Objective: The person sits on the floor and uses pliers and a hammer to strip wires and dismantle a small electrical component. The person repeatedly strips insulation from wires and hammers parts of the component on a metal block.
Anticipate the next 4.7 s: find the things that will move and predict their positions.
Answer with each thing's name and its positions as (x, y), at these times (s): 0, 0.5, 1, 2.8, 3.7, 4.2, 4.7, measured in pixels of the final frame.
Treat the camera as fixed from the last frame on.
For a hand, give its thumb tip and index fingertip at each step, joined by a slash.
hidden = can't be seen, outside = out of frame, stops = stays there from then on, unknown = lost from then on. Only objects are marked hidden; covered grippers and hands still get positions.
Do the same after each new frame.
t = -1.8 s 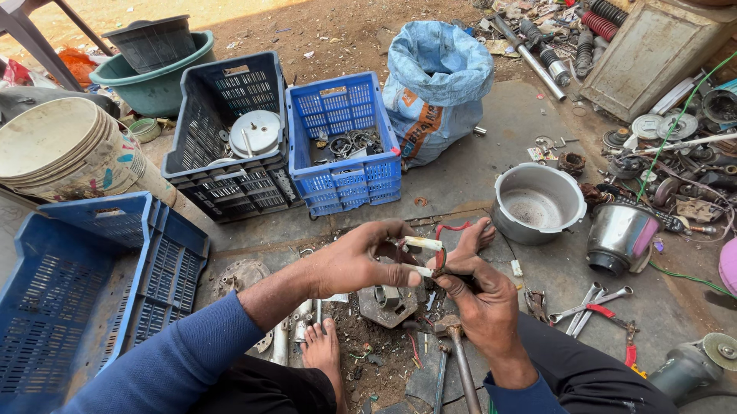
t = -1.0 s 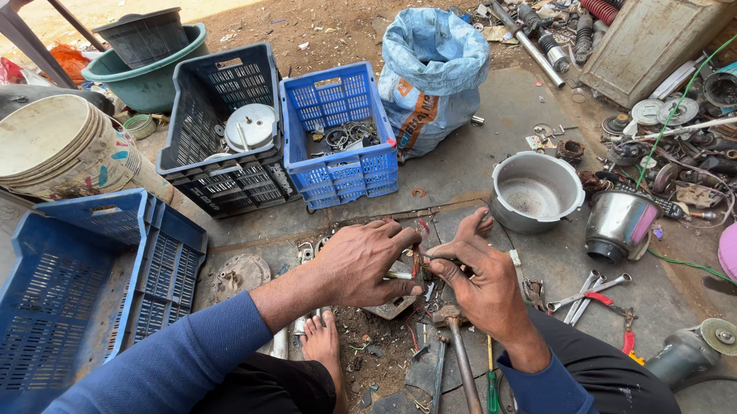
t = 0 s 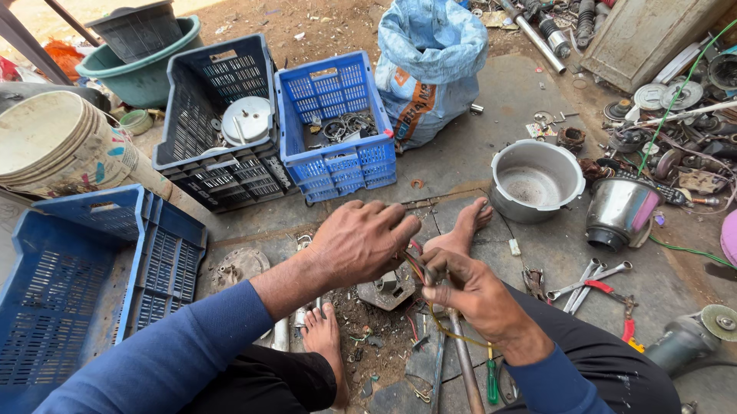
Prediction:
small motor stator with white sleeves: (403, 255) (378, 254) (369, 244) (375, 231) (388, 244) (390, 254) (392, 258)
pliers with red and pink handles: (534, 284) (534, 284) (534, 284) (477, 293) (418, 290) (421, 289) (427, 290)
bunch of red, yellow and black wires: (438, 301) (431, 264) (436, 218) (453, 209) (463, 221) (462, 236) (466, 241)
left hand: (406, 264)/(406, 228) (388, 278)/(380, 242) (389, 254)/(382, 244) (387, 256)/(391, 204) (395, 277)/(401, 222) (394, 291)/(404, 230) (394, 295)/(406, 234)
right hand: (425, 296)/(430, 292) (474, 246)/(487, 237) (448, 347)/(463, 347) (474, 281)/(470, 277) (404, 332)/(392, 294) (411, 328)/(403, 294) (418, 330)/(404, 292)

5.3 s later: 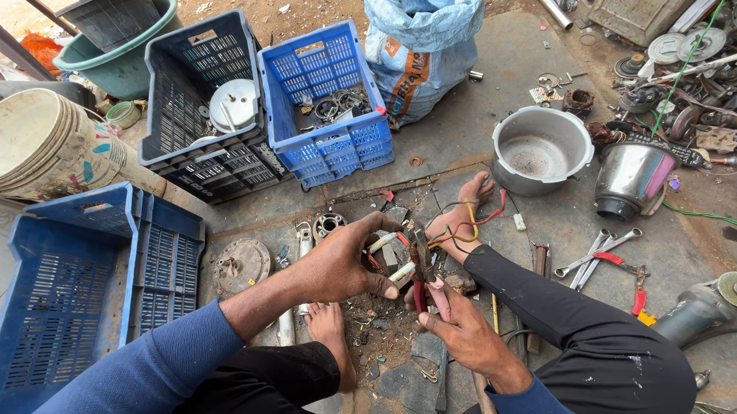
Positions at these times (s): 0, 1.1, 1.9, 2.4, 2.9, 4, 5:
small motor stator with white sleeves: (389, 258) (388, 255) (388, 271) (391, 274) (388, 265) (376, 241) (360, 241)
pliers with red and pink handles: (426, 282) (418, 284) (397, 284) (375, 291) (356, 286) (486, 293) (425, 267)
bunch of red, yellow and black wires: (463, 227) hidden hidden hidden hidden (433, 273) (405, 268)
left hand: (395, 299)/(399, 229) (386, 289)/(404, 228) (386, 297)/(403, 250) (390, 287)/(407, 259) (397, 288)/(407, 245) (370, 267)/(392, 212) (355, 265)/(375, 214)
right hand: (421, 314)/(410, 292) (397, 307)/(403, 311) (420, 293)/(419, 260) (436, 283)/(429, 254) (421, 281)/(426, 273) (494, 331)/(510, 313) (429, 296)/(431, 271)

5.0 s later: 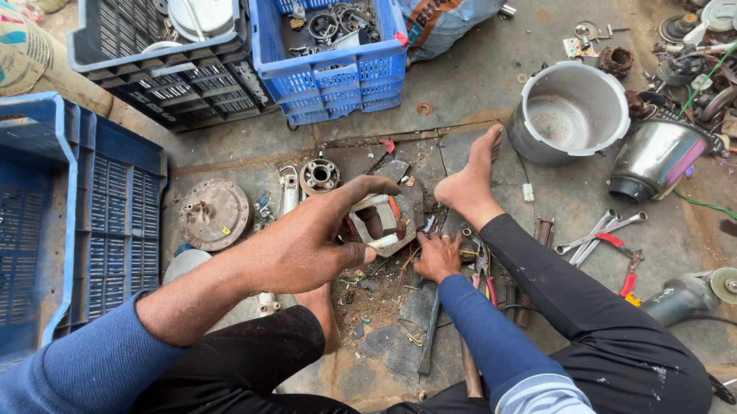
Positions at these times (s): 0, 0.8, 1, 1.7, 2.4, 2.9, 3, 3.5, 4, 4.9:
small motor stator with white sleeves: (379, 222) (374, 226) (373, 226) (378, 222) (376, 238) (376, 230) (378, 228) (402, 233) (415, 239) (416, 234)
bunch of red, yellow and black wires: (417, 248) (412, 261) (404, 262) (463, 230) outside hidden hidden hidden hidden hidden
left hand: (370, 254)/(401, 186) (363, 256)/(391, 191) (363, 257)/(390, 193) (370, 257)/(401, 188) (360, 269)/(400, 209) (365, 267)/(401, 198) (367, 267)/(398, 191) (400, 273)/(407, 211) (401, 274)/(417, 220) (409, 272)/(401, 252)
right hand: (416, 262)/(420, 236) (432, 258)/(412, 244) (428, 257)/(412, 245) (470, 235)/(460, 229) (591, 164)/(596, 143) (457, 164)/(453, 142) (439, 229)/(436, 185) (433, 256)/(433, 227) (453, 230)/(439, 228) (457, 244)/(446, 216)

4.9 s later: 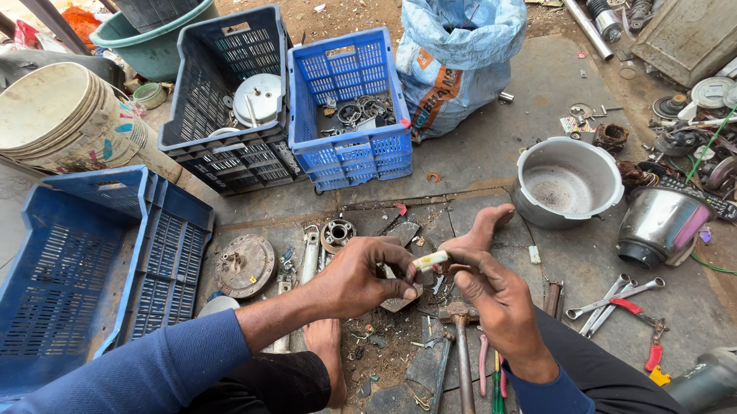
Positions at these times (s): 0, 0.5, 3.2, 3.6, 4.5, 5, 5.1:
small motor stator with white sleeves: (421, 269) (430, 285) hidden (358, 206) (368, 216) stops
pliers with red and pink handles: (489, 359) (489, 359) hidden (427, 235) (417, 278) stops
left hand: (414, 300)/(409, 284) (420, 314)/(422, 291) (366, 246)/(378, 229) (356, 210)/(362, 206) (377, 249)/(386, 206) (374, 256)/(383, 216) (373, 258)/(385, 216)
right hand: (456, 278)/(447, 255) (439, 291)/(441, 274) (365, 246)/(361, 237) (422, 272)/(414, 262) (415, 282)/(410, 247) (429, 315)/(420, 269) (430, 316)/(421, 269)

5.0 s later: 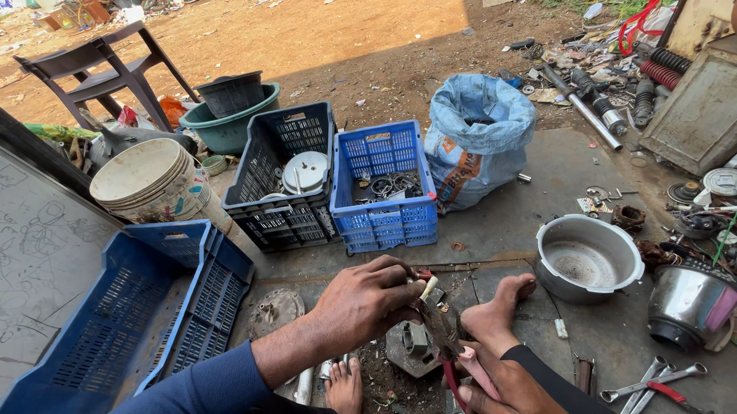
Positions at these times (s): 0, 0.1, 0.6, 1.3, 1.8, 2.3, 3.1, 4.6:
left hand: (419, 322)/(428, 287) (419, 325)/(430, 287) (420, 325)/(432, 288) (430, 323)/(440, 288) (435, 316)/(442, 284) (422, 318)/(433, 285) (410, 318)/(426, 290) (403, 320)/(421, 298)
right hand: (466, 391)/(456, 343) (466, 392)/(457, 343) (459, 399)/(444, 377) (445, 390)/(430, 371) (443, 381)/(435, 367) (452, 395)/(448, 362) (454, 384)/(454, 359) (454, 386)/(456, 369)

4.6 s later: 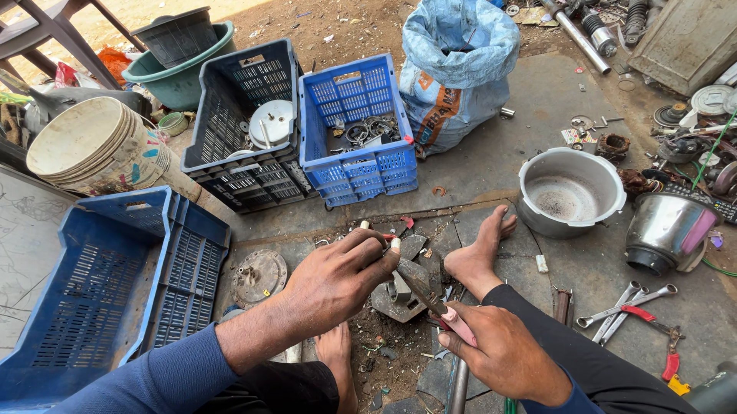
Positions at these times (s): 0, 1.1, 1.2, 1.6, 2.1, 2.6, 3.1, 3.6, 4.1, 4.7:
small motor stator with white sleeves: (380, 244) (421, 265) (422, 266) (419, 269) (434, 279) (424, 274) (405, 254) (399, 252) (404, 257) (421, 282)
pliers with red and pink handles: (443, 314) (444, 301) (444, 301) (444, 306) (459, 303) (453, 299) (446, 294) (449, 294) (453, 299) (451, 308)
left hand: (378, 280)/(396, 255) (419, 272)/(427, 263) (420, 274)/(428, 264) (417, 270)/(425, 260) (430, 280)/(435, 261) (422, 283)/(440, 264) (412, 283)/(401, 272) (408, 279)/(394, 268) (408, 289)/(399, 270) (424, 310)/(425, 290)
right hand: (440, 338)/(442, 320) (439, 303)/(443, 290) (448, 305)/(447, 288) (455, 311)/(449, 285) (465, 304)/(463, 276) (460, 302)/(456, 281) (445, 318)/(442, 309) (450, 317)/(451, 298) (454, 321)/(453, 292) (447, 324)/(445, 304)

